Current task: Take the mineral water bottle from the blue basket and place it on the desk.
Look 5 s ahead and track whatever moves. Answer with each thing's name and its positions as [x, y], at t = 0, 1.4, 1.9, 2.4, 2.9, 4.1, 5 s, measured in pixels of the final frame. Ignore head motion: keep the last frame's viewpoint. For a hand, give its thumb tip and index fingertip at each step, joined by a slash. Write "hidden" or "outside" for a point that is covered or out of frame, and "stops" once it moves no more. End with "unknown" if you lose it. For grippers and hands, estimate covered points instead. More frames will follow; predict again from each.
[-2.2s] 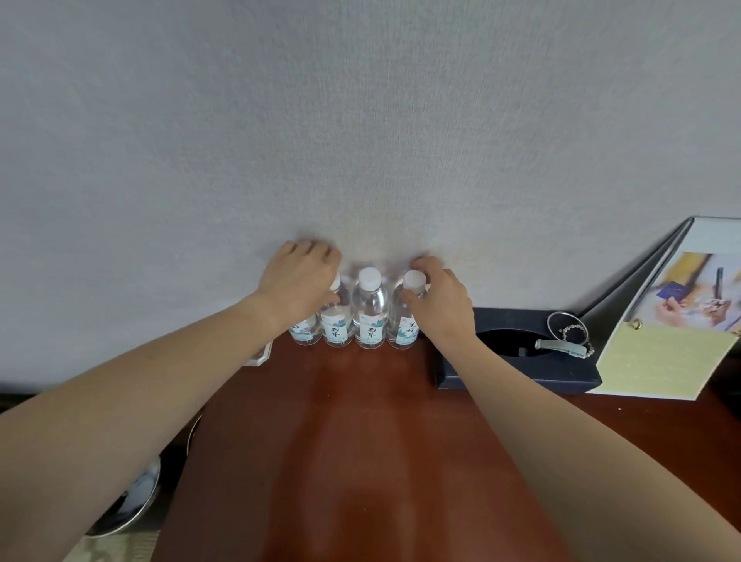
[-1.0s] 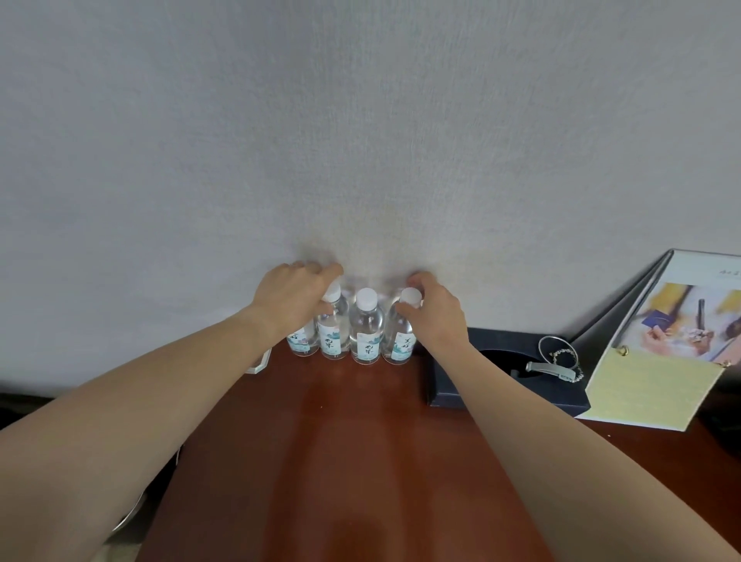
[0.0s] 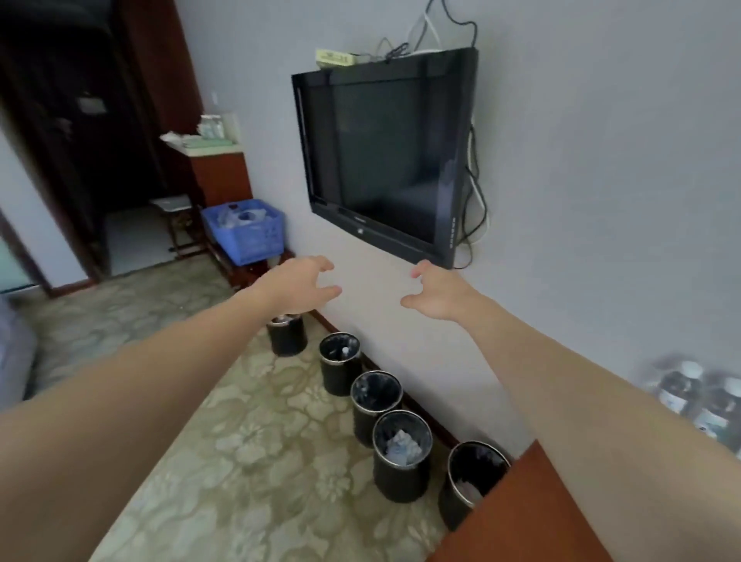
left hand: [339, 287]/[332, 264] [126, 235]/[111, 217] [96, 209]/[87, 195] [122, 196]/[114, 185] [145, 189]/[138, 181] [197, 178]/[199, 174] [230, 220]/[231, 225]
right hand: [401, 301]/[412, 275] [168, 237]/[166, 219] [127, 209]/[129, 196] [153, 193]/[154, 184] [172, 189]/[173, 183] [212, 178]/[217, 175] [241, 209]/[245, 211]

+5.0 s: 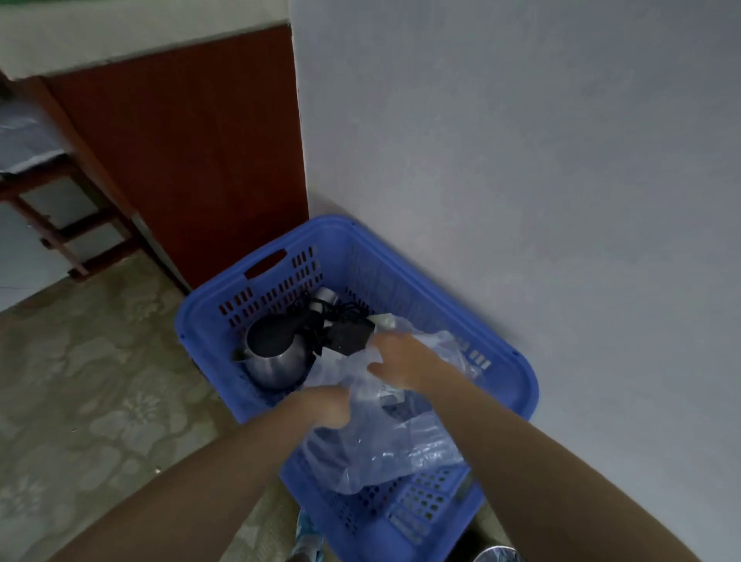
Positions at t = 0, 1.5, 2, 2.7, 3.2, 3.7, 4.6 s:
small water bottle with white cap: hidden hidden hidden [386, 376] [401, 276] [647, 406] hidden
small water bottle with white cap: hidden hidden [393, 353] [416, 326] [472, 257] outside hidden
right hand: [372, 363]/[374, 345] [402, 338]/[404, 338] [400, 360]/[405, 344] [408, 332]/[419, 312] [459, 236]/[494, 205] unknown

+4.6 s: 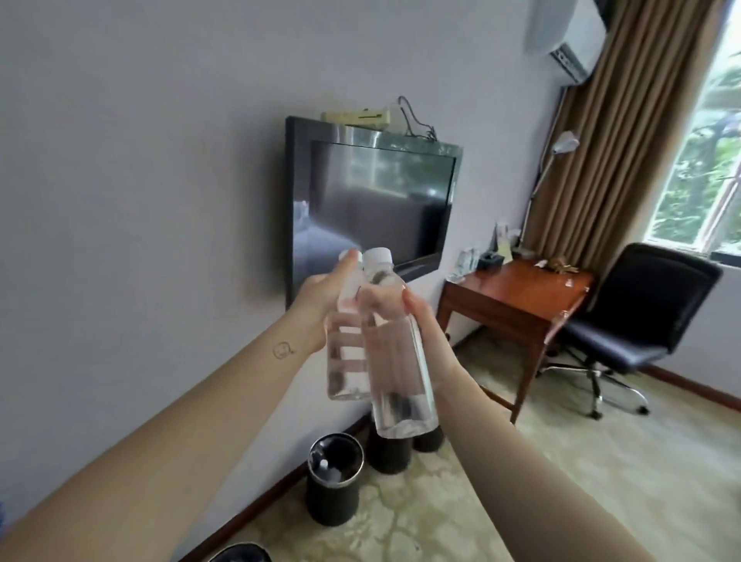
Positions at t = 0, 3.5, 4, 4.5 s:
small water bottle with white cap: [346, 336] hidden hidden [534, 228]
small water bottle with white cap: [394, 350] [614, 227] [586, 227] [536, 230]
right hand: [390, 288]/[354, 298] [610, 216]/[609, 216] [581, 219]/[575, 221] [533, 221]/[525, 226]

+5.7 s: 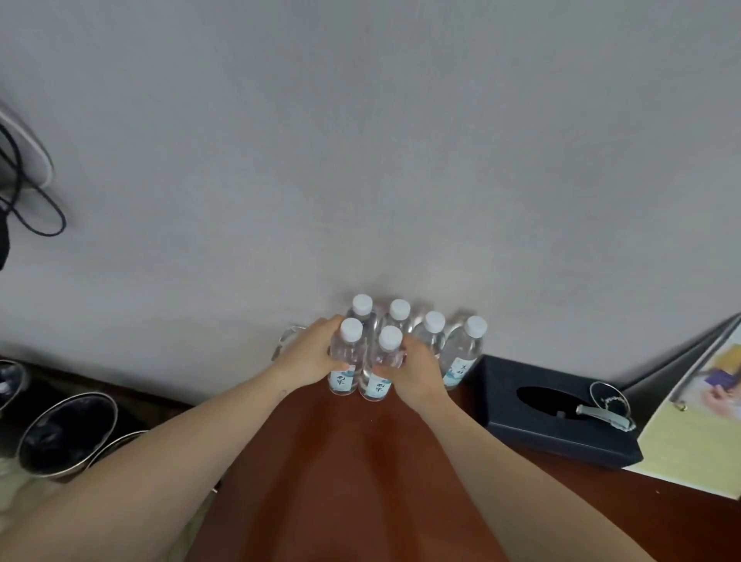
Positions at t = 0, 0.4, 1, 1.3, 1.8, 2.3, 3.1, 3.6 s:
small water bottle with white cap: [463, 352] [463, 352] [460, 354] [459, 355] [448, 387] [417, 378] stops
left hand: [349, 364]/[351, 330] [347, 362]/[350, 330] [360, 363]/[356, 328] [356, 351]/[363, 325] [354, 347]/[360, 332] [354, 344]/[360, 332] [354, 353]/[362, 327] [355, 362]/[352, 325]
right hand: [373, 364]/[384, 344] [371, 363]/[394, 335] [430, 322]/[441, 316] [467, 328]/[470, 313] [459, 363]/[466, 348] [427, 352]/[434, 330] [426, 358]/[428, 334] [414, 356]/[424, 328]

